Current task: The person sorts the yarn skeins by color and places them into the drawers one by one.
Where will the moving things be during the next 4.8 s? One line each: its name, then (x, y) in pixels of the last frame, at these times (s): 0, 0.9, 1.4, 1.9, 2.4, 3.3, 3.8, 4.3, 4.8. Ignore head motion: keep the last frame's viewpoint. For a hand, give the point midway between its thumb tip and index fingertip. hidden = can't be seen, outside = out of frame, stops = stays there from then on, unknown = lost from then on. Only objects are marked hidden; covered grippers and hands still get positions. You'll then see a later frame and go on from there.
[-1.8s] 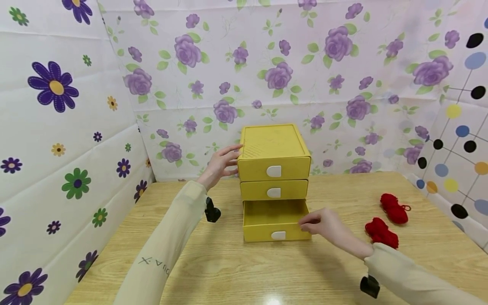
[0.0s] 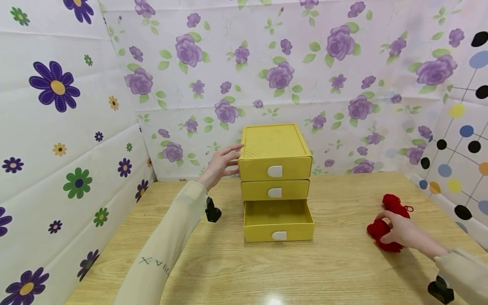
red yarn skein: (385, 236) (352, 214) (323, 207) (295, 205) (279, 204) (262, 222) stops
right hand: (372, 227) (341, 208) (314, 202) (287, 201) (271, 199) (262, 203) (272, 202) (299, 196) (328, 188)

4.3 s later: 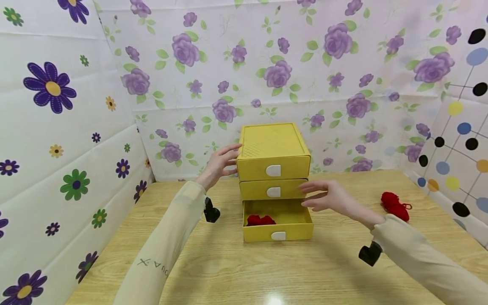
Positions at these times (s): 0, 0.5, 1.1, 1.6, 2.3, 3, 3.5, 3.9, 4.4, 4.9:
red yarn skein with loose loop: (395, 207) (395, 207) (395, 207) (395, 207) (395, 208) (389, 205) (370, 201) (353, 198) (338, 200) (322, 202)
right hand: (297, 195) (326, 187) (372, 185) (384, 194) (387, 204) (385, 204) (368, 199) (353, 195) (339, 196) (324, 197)

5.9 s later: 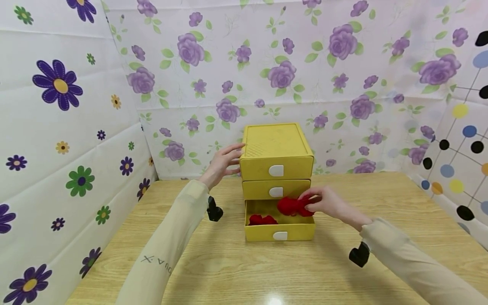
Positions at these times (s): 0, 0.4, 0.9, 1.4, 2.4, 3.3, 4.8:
yellow drawer with white handle: (280, 225) (280, 225) (280, 225) (280, 225) (279, 224) (278, 218) (277, 208)
red yarn skein with loose loop: (297, 207) (292, 222) (292, 222) (292, 222) (292, 222) (292, 222) hidden
right hand: (298, 203) (297, 202) (296, 203) (291, 216) (285, 232) (281, 226) (278, 206)

